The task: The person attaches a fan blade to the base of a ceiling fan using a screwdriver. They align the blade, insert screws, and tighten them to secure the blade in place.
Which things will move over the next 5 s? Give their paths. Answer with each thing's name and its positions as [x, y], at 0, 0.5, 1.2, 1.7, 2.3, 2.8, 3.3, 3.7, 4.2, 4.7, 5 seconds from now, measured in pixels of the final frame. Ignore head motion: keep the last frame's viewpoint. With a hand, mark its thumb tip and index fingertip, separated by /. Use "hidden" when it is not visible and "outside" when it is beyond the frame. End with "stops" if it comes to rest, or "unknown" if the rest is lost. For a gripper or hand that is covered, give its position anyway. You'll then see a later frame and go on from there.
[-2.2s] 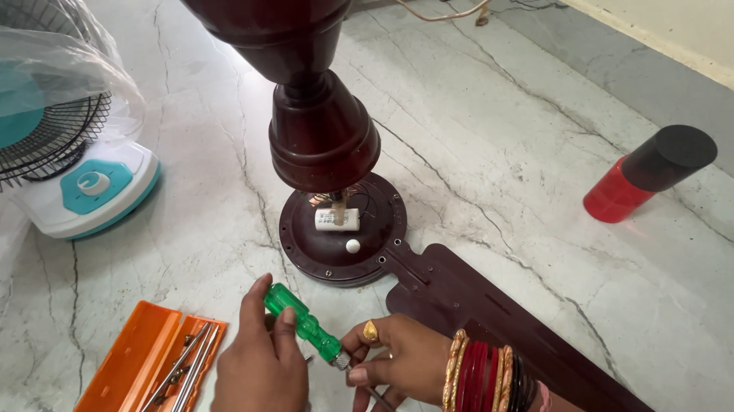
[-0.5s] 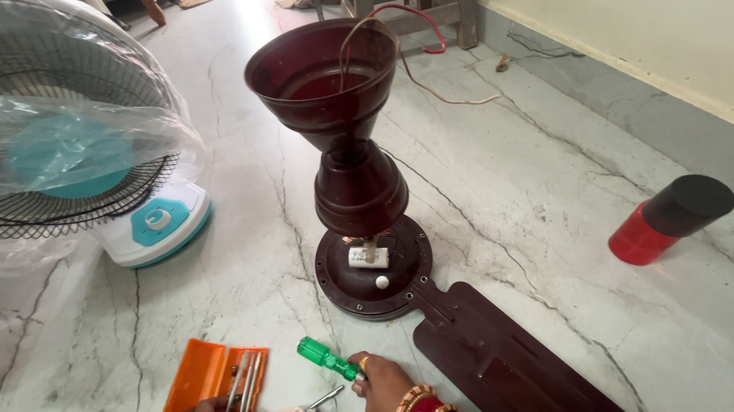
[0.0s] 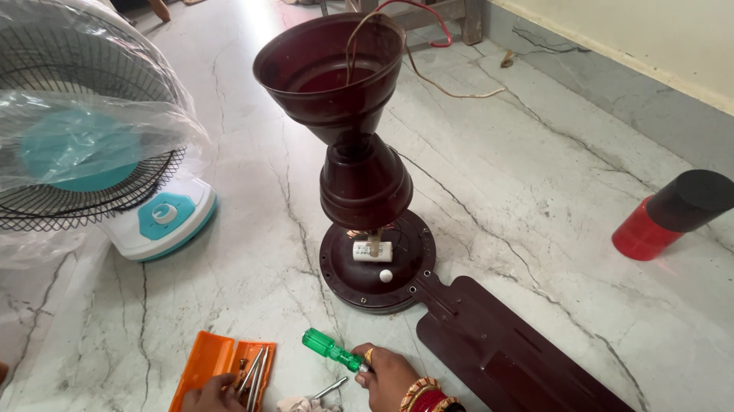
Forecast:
green-handled screwdriver: [352, 362] [352, 371] [348, 370] [337, 358] [338, 359] [339, 358] [341, 360] stops
small dark screw: hidden hidden hidden hidden [341, 344] [348, 353] [345, 353] [344, 351] [343, 349] [349, 329] [355, 320]
left hand: [224, 384]/[223, 379] [242, 411]/[236, 407] [241, 391]/[226, 395] [348, 348]/[338, 348] [316, 348]/[318, 346] [248, 387]/[241, 390] [254, 403]/[247, 405] [256, 408]/outside [261, 406]/[241, 408] [347, 332]/[345, 341] [353, 316]/[354, 325]
right hand: [361, 376]/[354, 359] [363, 385]/[355, 364] [356, 384]/[351, 364] [355, 366]/[341, 335] [351, 348]/[337, 338] [351, 357]/[345, 351] [351, 357]/[347, 349] [350, 357]/[348, 347] [352, 356]/[348, 345] [358, 335]/[357, 323] [366, 323]/[364, 313]

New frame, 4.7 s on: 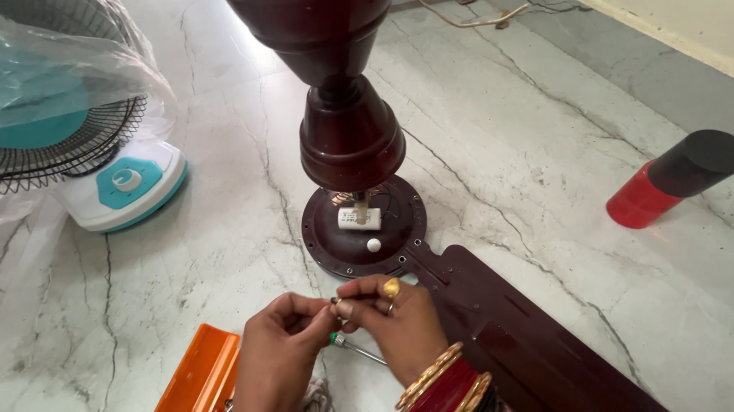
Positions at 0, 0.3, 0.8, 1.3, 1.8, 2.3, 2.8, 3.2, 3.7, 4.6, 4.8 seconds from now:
small dark screw: [335, 301] [342, 292] [356, 282] [362, 287] [371, 276] [427, 258] [399, 261] [396, 263] [395, 264] [392, 259] [393, 257]
left hand: [333, 304]/[330, 314] [340, 287]/[340, 297] [347, 277]/[349, 290] [358, 286]/[351, 282] [364, 279]/[373, 270] [394, 308]/[388, 272] [423, 346]/[411, 307] [427, 344]/[411, 307] [424, 343]/[408, 308] [390, 333]/[379, 286] [390, 335]/[380, 288]
right hand: [345, 308]/[344, 295] [354, 295]/[352, 284] [365, 285]/[363, 275] [371, 286]/[366, 278] [378, 283]/[377, 272] [433, 261]/[431, 252] [404, 264]/[407, 256] [401, 265]/[402, 260] [397, 263]/[398, 257] stops

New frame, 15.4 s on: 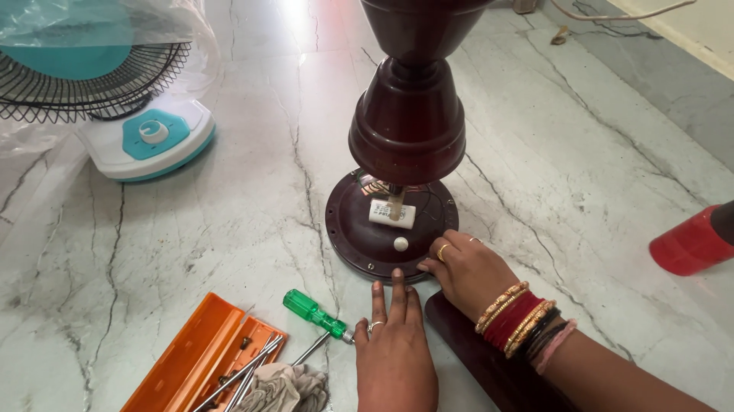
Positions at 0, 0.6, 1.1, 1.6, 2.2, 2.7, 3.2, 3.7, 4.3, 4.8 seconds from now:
left hand: [409, 343]/[404, 288] [410, 343]/[407, 288] [411, 342]/[408, 289] [415, 340]/[407, 290] [413, 339]/[406, 289] [403, 334]/[404, 262] [402, 333]/[404, 265] [406, 336]/[405, 272] [297, 343]/[292, 341] [202, 375]/[206, 365]
right hand: [425, 266]/[437, 259] [427, 264]/[433, 258] [426, 264]/[432, 255] [424, 266]/[436, 263] [424, 267]/[431, 259] [422, 268]/[427, 260] [417, 264]/[430, 255] [425, 267]/[425, 253] [379, 320]/[368, 312] [247, 349]/[262, 335]

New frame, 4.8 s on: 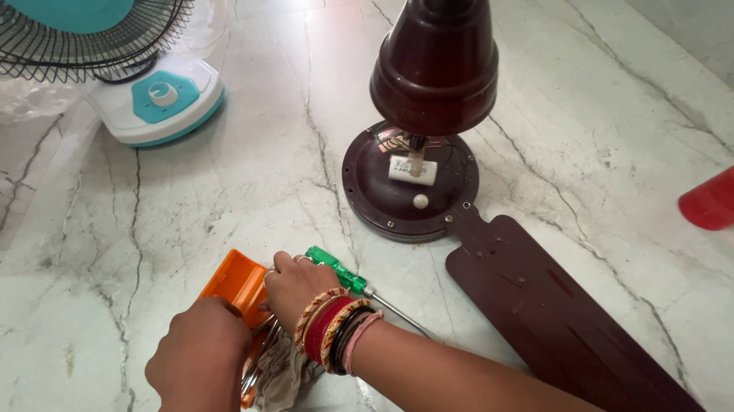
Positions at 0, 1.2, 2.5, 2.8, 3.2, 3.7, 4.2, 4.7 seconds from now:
small dark screw: hidden hidden hidden hidden hidden [310, 272] [347, 251] [390, 227]
left hand: [226, 329]/[229, 321] [248, 322]/[245, 326] [264, 316]/[258, 322] [277, 315]/[259, 324] [275, 324]/[259, 328] [304, 271]/[305, 268] [264, 275]/[264, 275] [385, 227]/[382, 219]
right hand: [268, 305]/[281, 293] [289, 306]/[292, 304] [294, 305]/[287, 295] [293, 305]/[292, 294] [296, 308]/[293, 300] [321, 272]/[322, 263] [293, 299]/[282, 288] [402, 234]/[399, 228]

